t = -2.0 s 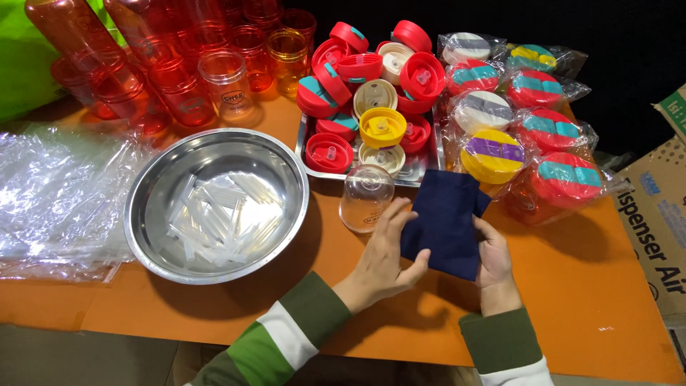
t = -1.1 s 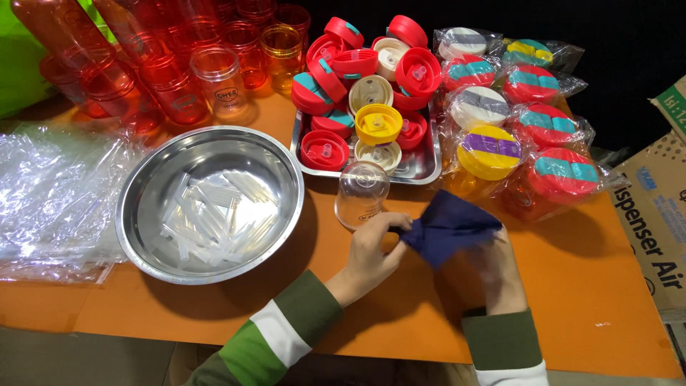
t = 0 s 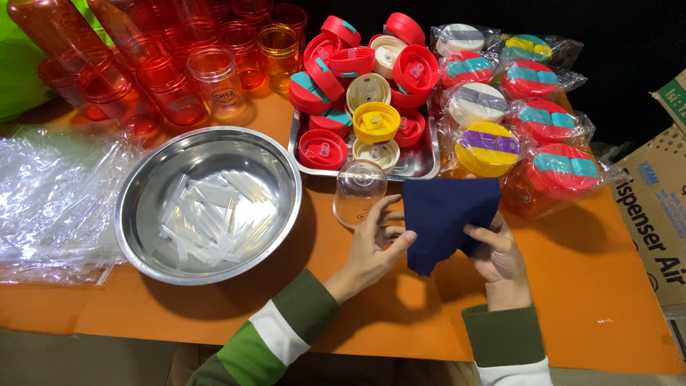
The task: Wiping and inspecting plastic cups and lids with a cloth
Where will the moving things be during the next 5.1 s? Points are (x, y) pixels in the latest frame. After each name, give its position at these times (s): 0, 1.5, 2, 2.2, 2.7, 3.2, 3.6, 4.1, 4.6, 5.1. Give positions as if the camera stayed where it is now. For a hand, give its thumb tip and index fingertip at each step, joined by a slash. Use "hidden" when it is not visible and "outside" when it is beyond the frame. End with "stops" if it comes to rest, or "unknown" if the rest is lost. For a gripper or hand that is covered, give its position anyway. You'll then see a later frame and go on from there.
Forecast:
navy blue cloth: (447, 220) (445, 236) (446, 239) (446, 235) (436, 232) (467, 202) (380, 219) (407, 184) (394, 208) (399, 194)
clear plastic cup: (359, 193) (359, 193) (359, 193) (359, 193) (359, 193) (365, 190) (370, 205) (380, 215) stops
left hand: (409, 233)/(396, 196) (393, 235)/(411, 237) (396, 236)/(412, 245) (414, 246)/(411, 246) (403, 232)/(409, 229) (390, 205)/(344, 158) (368, 188)/(359, 169) (358, 182)/(383, 186) (363, 177)/(373, 172) (375, 192)/(378, 171)
right hand: (462, 226)/(466, 194) (469, 218)/(482, 228) (469, 221)/(488, 235) (477, 210)/(477, 209) (438, 237)/(439, 220) (470, 207)/(470, 186) (367, 249)/(362, 215) (406, 187)/(397, 177) (396, 241)/(380, 206) (400, 214)/(395, 221)

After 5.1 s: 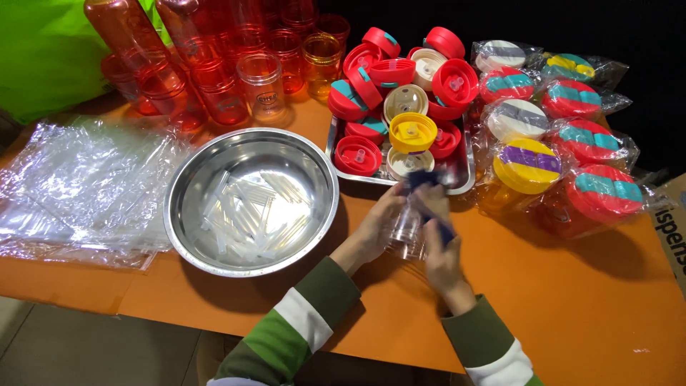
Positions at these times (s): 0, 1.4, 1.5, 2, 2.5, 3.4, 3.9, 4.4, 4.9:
navy blue cloth: (429, 204) (428, 211) (426, 211) (436, 205) (442, 208) (426, 203) (431, 209) (417, 216) (444, 220)
clear plastic cup: (409, 223) (396, 205) (394, 203) (403, 223) (407, 226) (402, 227) (399, 210) (409, 220) (409, 209)
left hand: (407, 199)/(408, 180) (382, 195)/(395, 182) (385, 190)/(392, 173) (413, 203)/(405, 188) (392, 192)/(415, 201) (414, 206)/(414, 200) (382, 190)/(396, 183) (390, 187)/(409, 189) (384, 178)/(406, 181)
right hand: (429, 223)/(422, 229) (425, 218)/(422, 192) (428, 228)/(418, 198) (436, 227)/(428, 195) (450, 205)/(439, 200) (426, 227)/(417, 196) (435, 212)/(424, 196) (417, 248)/(405, 220) (445, 218)/(442, 218)

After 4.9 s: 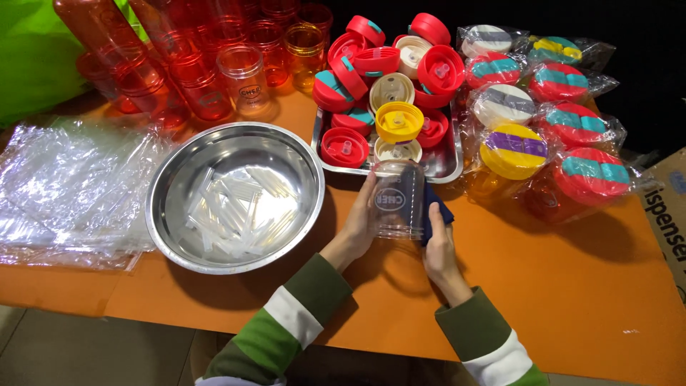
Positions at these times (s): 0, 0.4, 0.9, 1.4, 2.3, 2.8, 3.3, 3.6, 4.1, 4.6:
navy blue cloth: (434, 210) (425, 200) (439, 194) (407, 202) (413, 200) (445, 206) (415, 197) (446, 198) (410, 198) (460, 182)
clear plastic cup: (399, 200) (401, 209) (407, 199) (408, 202) (409, 196) (414, 188) (408, 188) (413, 189) (413, 177) (428, 201)
left hand: (371, 169)/(394, 172) (378, 178)/(392, 177) (409, 192)/(406, 177) (395, 193)/(391, 187) (387, 183)/(395, 175) (391, 183)/(398, 177) (387, 180)/(391, 177) (394, 191)/(399, 181) (389, 184)/(391, 176) (407, 206)/(406, 195)
right hand: (434, 208)/(432, 208) (428, 234)/(419, 200) (430, 195)/(427, 186) (403, 234)/(393, 206) (409, 233)/(399, 202) (448, 197)/(438, 207) (412, 227)/(405, 197) (437, 204)/(429, 191) (403, 231)/(397, 201) (447, 212)/(454, 178)

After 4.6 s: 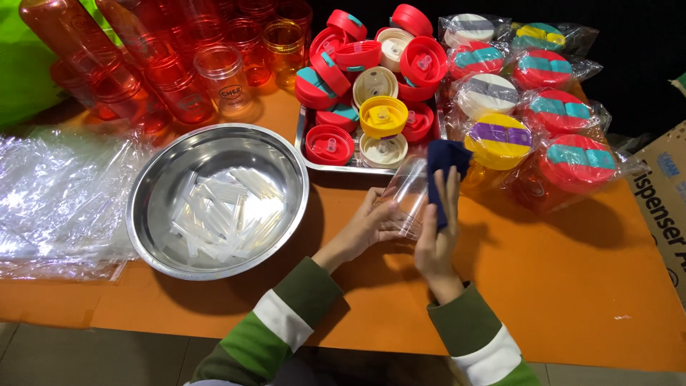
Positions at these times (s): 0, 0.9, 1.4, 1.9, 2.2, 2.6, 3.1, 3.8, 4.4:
navy blue cloth: (445, 175) (417, 179) (411, 184) (398, 195) (428, 181) (407, 193) (416, 189) (407, 187) (407, 187)
clear plastic cup: (416, 195) (392, 192) (391, 179) (391, 200) (396, 200) (383, 192) (384, 205) (381, 194) (387, 207)
left hand: (395, 202)/(395, 191) (360, 179)/(391, 193) (364, 178)/(386, 188) (373, 185)/(393, 191) (385, 191)/(403, 203) (368, 183)/(376, 179) (383, 196)/(382, 185) (361, 175)/(377, 170) (393, 196)/(389, 177)
right hand: (433, 206)/(439, 172) (414, 209)/(408, 177) (404, 218)/(404, 186) (401, 229)/(390, 201) (427, 203)/(420, 183) (410, 229)/(402, 196) (412, 203)/(408, 192) (409, 214)/(402, 188) (408, 219)/(401, 189)

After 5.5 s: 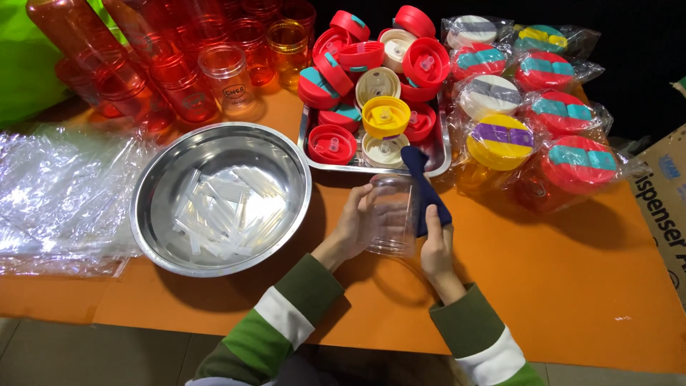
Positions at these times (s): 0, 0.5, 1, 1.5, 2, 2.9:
navy blue cloth: (427, 193) (382, 205) (429, 197) (411, 198) (408, 193) (405, 197)
left hand: (368, 182)/(397, 190) (369, 174)/(388, 173) (358, 172)/(388, 177) (357, 167)/(383, 174) (387, 196)/(384, 179) (383, 196)/(392, 179)
right hand: (420, 194)/(426, 183) (393, 243)/(375, 213) (426, 227)/(423, 209) (411, 232)/(406, 200) (407, 226)/(403, 195) (408, 230)/(400, 199)

